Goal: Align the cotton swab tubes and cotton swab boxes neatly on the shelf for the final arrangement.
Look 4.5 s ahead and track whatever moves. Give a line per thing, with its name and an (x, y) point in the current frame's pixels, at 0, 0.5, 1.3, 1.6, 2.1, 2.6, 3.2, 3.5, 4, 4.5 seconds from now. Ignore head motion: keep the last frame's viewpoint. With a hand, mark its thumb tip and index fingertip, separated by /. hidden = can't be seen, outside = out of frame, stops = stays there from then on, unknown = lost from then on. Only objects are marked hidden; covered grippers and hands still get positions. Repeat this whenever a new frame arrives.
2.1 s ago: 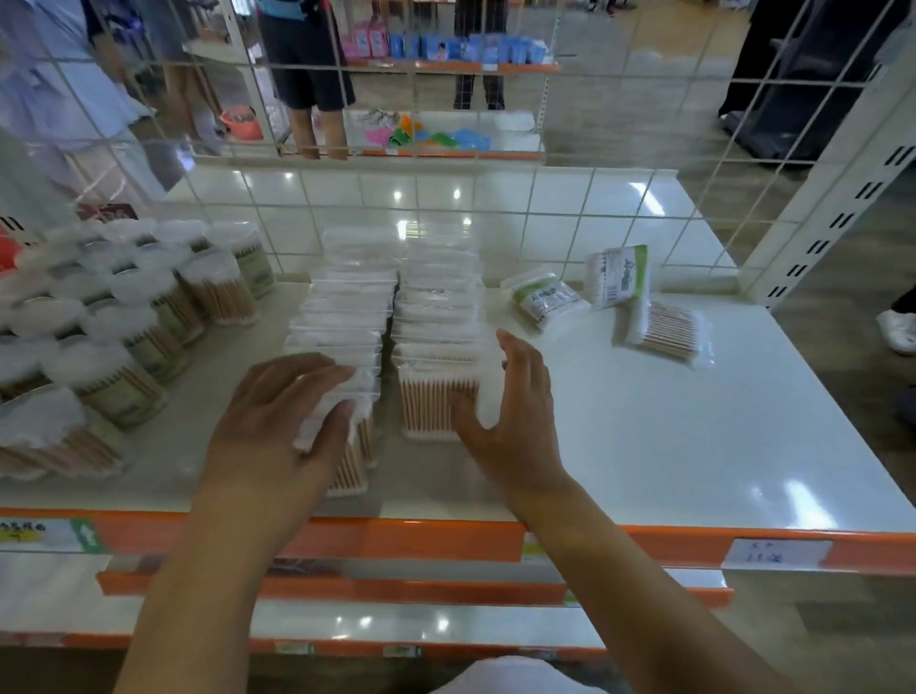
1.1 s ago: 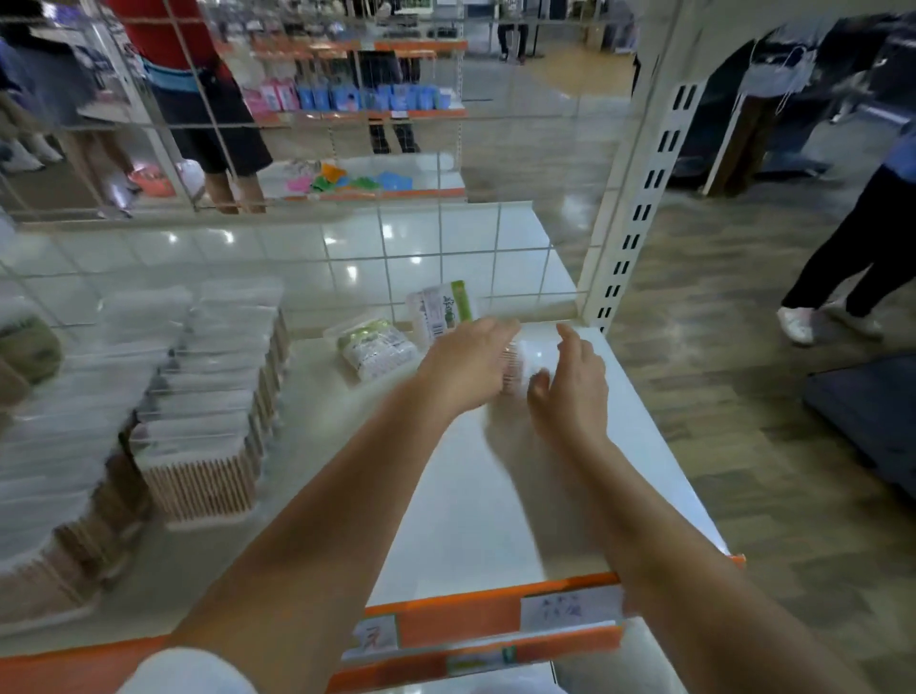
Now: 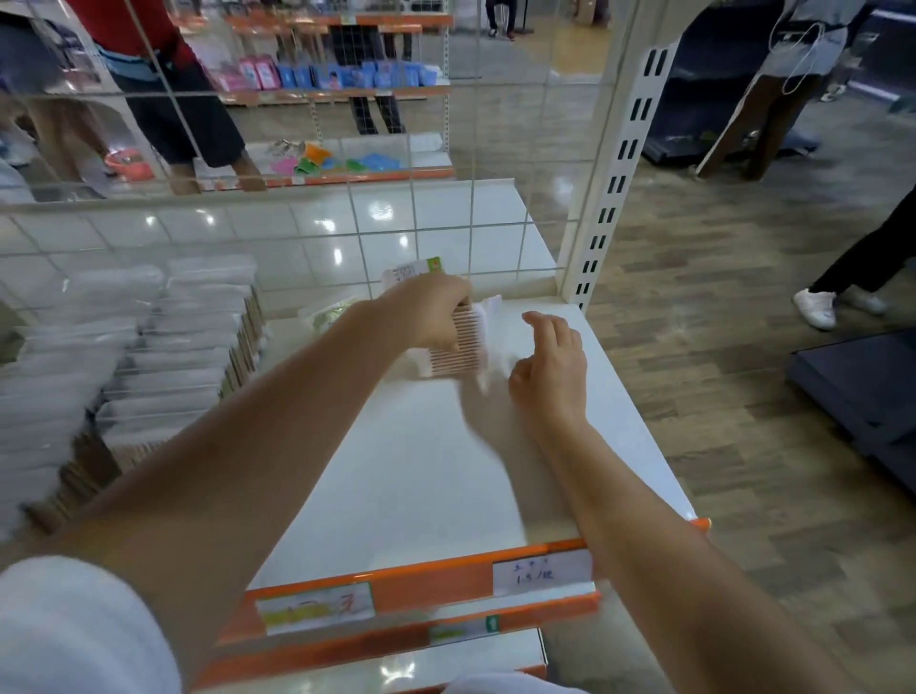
flat clear pack of cotton swabs: (458, 341) (348, 349) (175, 480) (169, 488) (165, 488) (142, 485) stops
green-label pack of cotton swabs: (415, 273) (415, 273) (415, 273) (415, 273) (415, 273) (415, 273) (415, 273) (431, 291) (439, 301) (440, 348)
left hand: (452, 342)/(460, 315) (331, 364)/(338, 265) (150, 482)/(177, 416) (140, 471)/(165, 425) (126, 462)/(178, 412) (248, 357)/(258, 309) (388, 298)/(390, 270) (403, 295)/(397, 263) (410, 302)/(405, 277) (427, 379)/(414, 356)
right hand: (538, 369)/(527, 319) (474, 361)/(471, 310) (251, 445)/(258, 392) (247, 458)/(254, 408) (243, 479)/(251, 440) (284, 400)/(280, 363) (446, 331)/(440, 310) (465, 311)/(457, 300) (476, 324)/(464, 306) (454, 348)/(465, 328)

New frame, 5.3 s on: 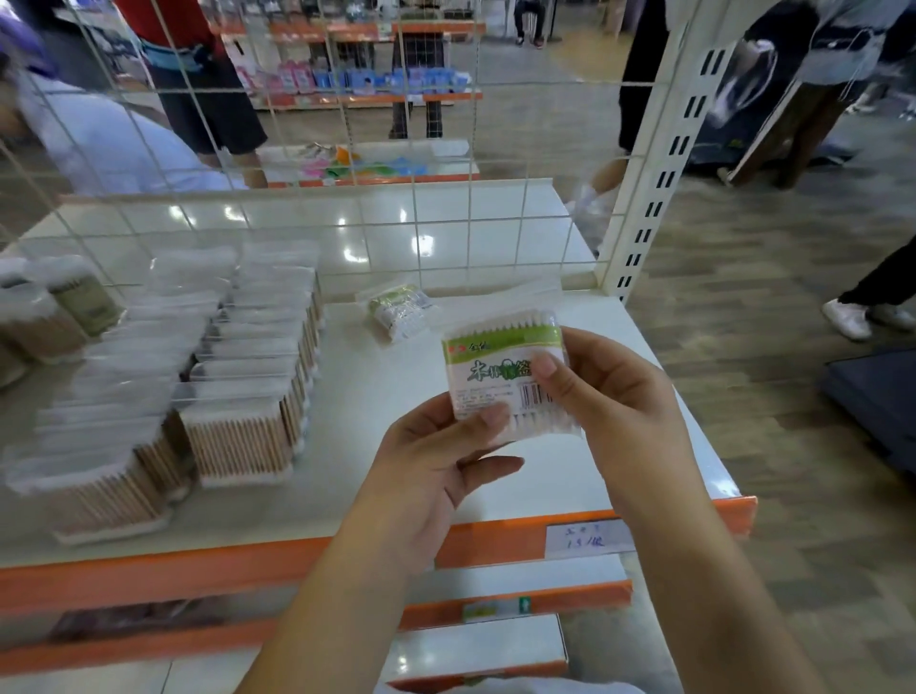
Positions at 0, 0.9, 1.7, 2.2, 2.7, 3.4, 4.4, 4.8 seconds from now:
green-label pack of cotton swabs: (507, 375) (497, 369) (210, 433) (226, 457) stops
left hand: (512, 413)/(526, 390) (452, 494)/(484, 382) (37, 472)/(74, 418) (61, 502)/(70, 444) (80, 509)/(34, 437) (42, 487)/(24, 431) (406, 354)/(396, 315) (403, 375)/(394, 348)
right hand: (540, 361)/(520, 335) (438, 441)/(467, 337) (241, 454)/(206, 389) (244, 480)/(240, 412) (259, 469)/(262, 400) (239, 457)/(288, 393) (395, 297)/(430, 308) (391, 316)/(430, 298)

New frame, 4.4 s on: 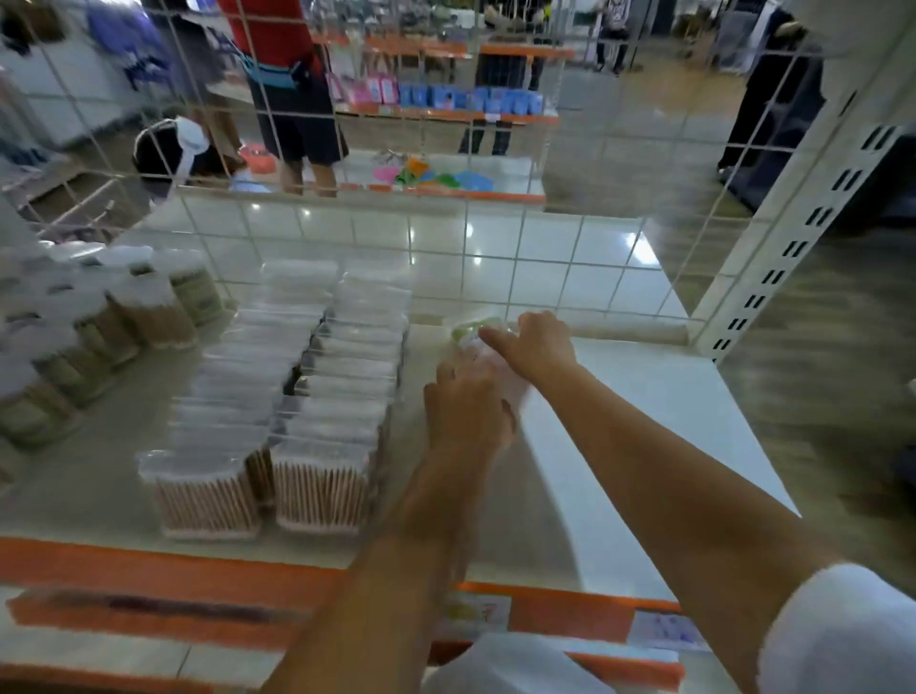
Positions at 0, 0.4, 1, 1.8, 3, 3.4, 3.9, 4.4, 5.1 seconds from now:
green-label pack of cotton swabs: (484, 343) (481, 333) (531, 344) (584, 444) (338, 504) (298, 492) (282, 513) (286, 499) (295, 493)
left hand: (491, 391)/(484, 349) (483, 410)/(475, 380) (497, 375)/(475, 331) (549, 482)/(555, 422) (290, 543)/(303, 463) (187, 511)/(189, 428) (224, 526)/(227, 446) (217, 499)/(241, 438) (212, 508)/(242, 442)
right hand: (481, 328)/(511, 342) (475, 346)/(513, 332) (553, 366)/(576, 334) (593, 500)/(619, 439) (380, 496)/(391, 448) (331, 479)/(322, 446) (330, 514)/(314, 453) (324, 496)/(306, 445) (327, 498)/(321, 438)

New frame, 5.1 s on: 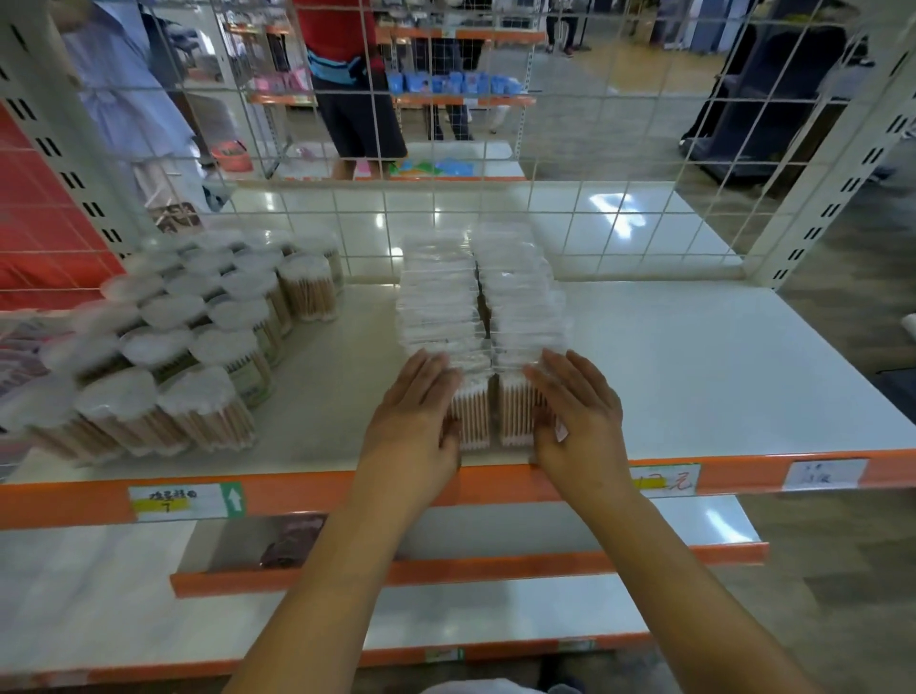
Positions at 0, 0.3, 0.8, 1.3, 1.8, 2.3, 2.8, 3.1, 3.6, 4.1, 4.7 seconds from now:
clear tube of cotton swabs: (57, 419) (57, 419) (57, 419) (57, 419) (57, 419) (57, 419) (57, 419) (5, 420) outside outside outside
left hand: (448, 429)/(453, 377) (460, 413)/(462, 363) (499, 399)/(487, 368) (404, 402)/(386, 343) (112, 388)/(146, 328) outside outside outside outside outside outside
right hand: (545, 409)/(527, 364) (533, 401)/(518, 360) (543, 378)/(526, 346) (430, 364)/(430, 306) (153, 350)/(192, 301) (12, 424)/(57, 374) (21, 427)/(64, 386) outside/(19, 382) outside outside outside

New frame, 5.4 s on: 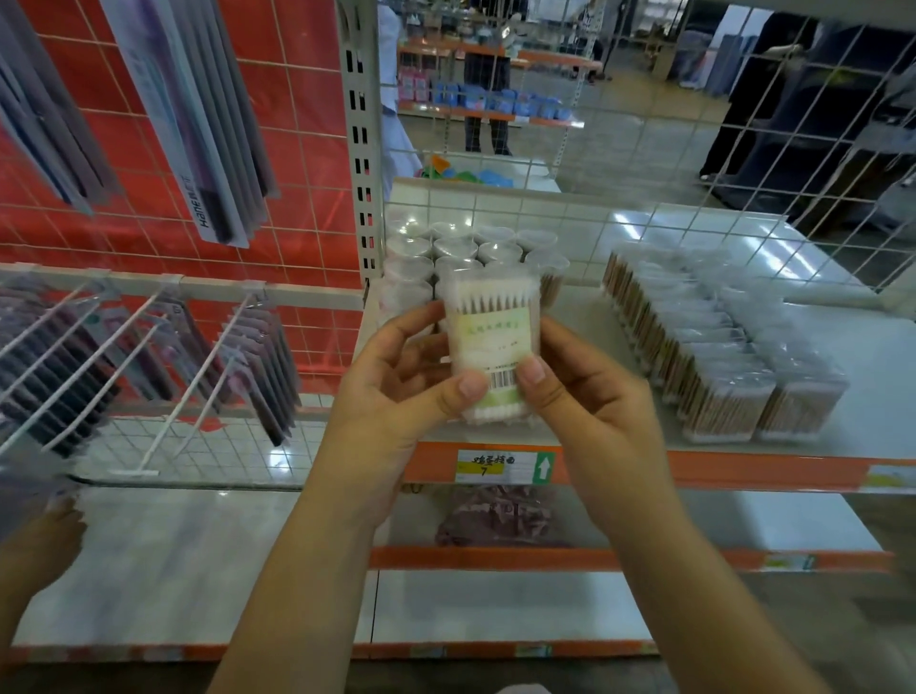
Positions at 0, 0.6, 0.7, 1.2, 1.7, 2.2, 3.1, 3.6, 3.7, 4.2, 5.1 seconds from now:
clear tube of cotton swabs: (492, 343) (451, 357) (445, 362) (414, 380) (410, 377) stops
clear tube of cotton swabs: (460, 386) (460, 386) (460, 386) (460, 386) (460, 386) (460, 386) (460, 386) (466, 387) (466, 386) (480, 341) (482, 337)
left hand: (502, 399)/(454, 299) (494, 412)/(459, 290) (480, 414)/(456, 296) (422, 425)/(418, 341) (413, 409)/(410, 337) (418, 397)/(407, 336) (430, 384)/(409, 331) (423, 372)/(419, 347) (424, 373)/(421, 349) (438, 363)/(440, 316) (517, 378)/(473, 289)
right hand: (519, 364)/(512, 310) (487, 379)/(478, 323) (483, 385)/(477, 330) (496, 390)/(482, 355) (495, 394)/(473, 361) (484, 404)/(465, 373) (493, 392)/(477, 365) (464, 373)/(470, 328) (465, 372)/(470, 335) (476, 328)/(488, 287) (495, 353)/(506, 298)

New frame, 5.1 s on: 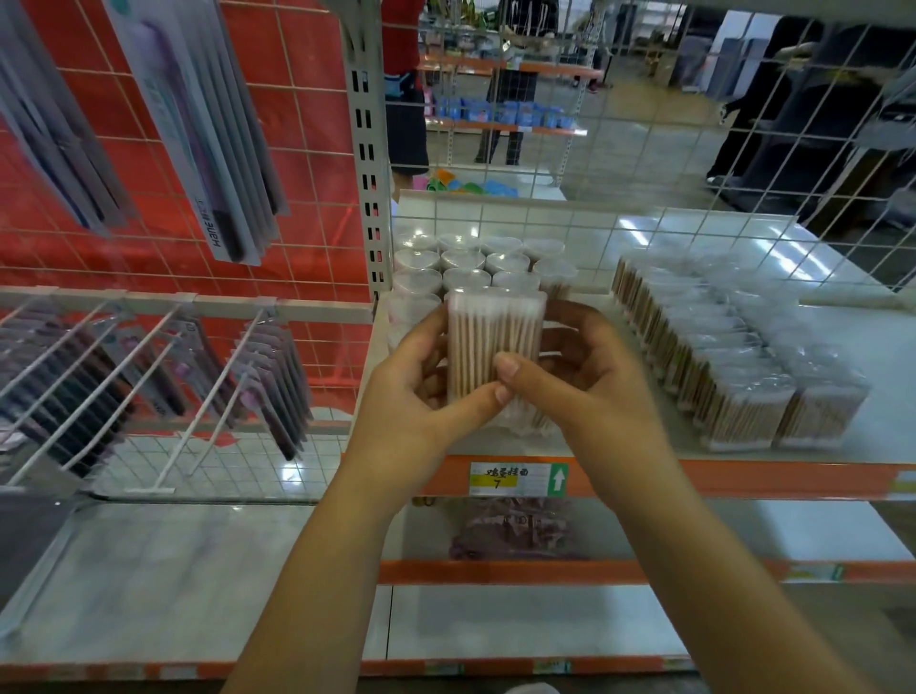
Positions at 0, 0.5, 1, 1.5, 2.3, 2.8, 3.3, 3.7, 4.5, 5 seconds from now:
clear tube of cotton swabs: (495, 355) (495, 359) (479, 350) (476, 359) (476, 350) (474, 372) (476, 380) (477, 384) (478, 387) (492, 378)
left hand: (529, 390)/(482, 301) (456, 369)/(470, 332) (456, 364)/(446, 313) (492, 387)/(443, 305) (471, 375)/(422, 296) (411, 395)/(391, 341) (406, 412)/(411, 384) (405, 417)/(413, 384) (414, 419)/(414, 382) (496, 392)/(498, 371)
right hand: (507, 366)/(515, 309) (511, 349)/(555, 301) (475, 381)/(518, 305) (492, 374)/(556, 277) (469, 367)/(497, 291) (467, 393)/(489, 335) (470, 402)/(489, 350) (474, 394)/(488, 345) (475, 399)/(495, 362) (525, 394)/(551, 335)

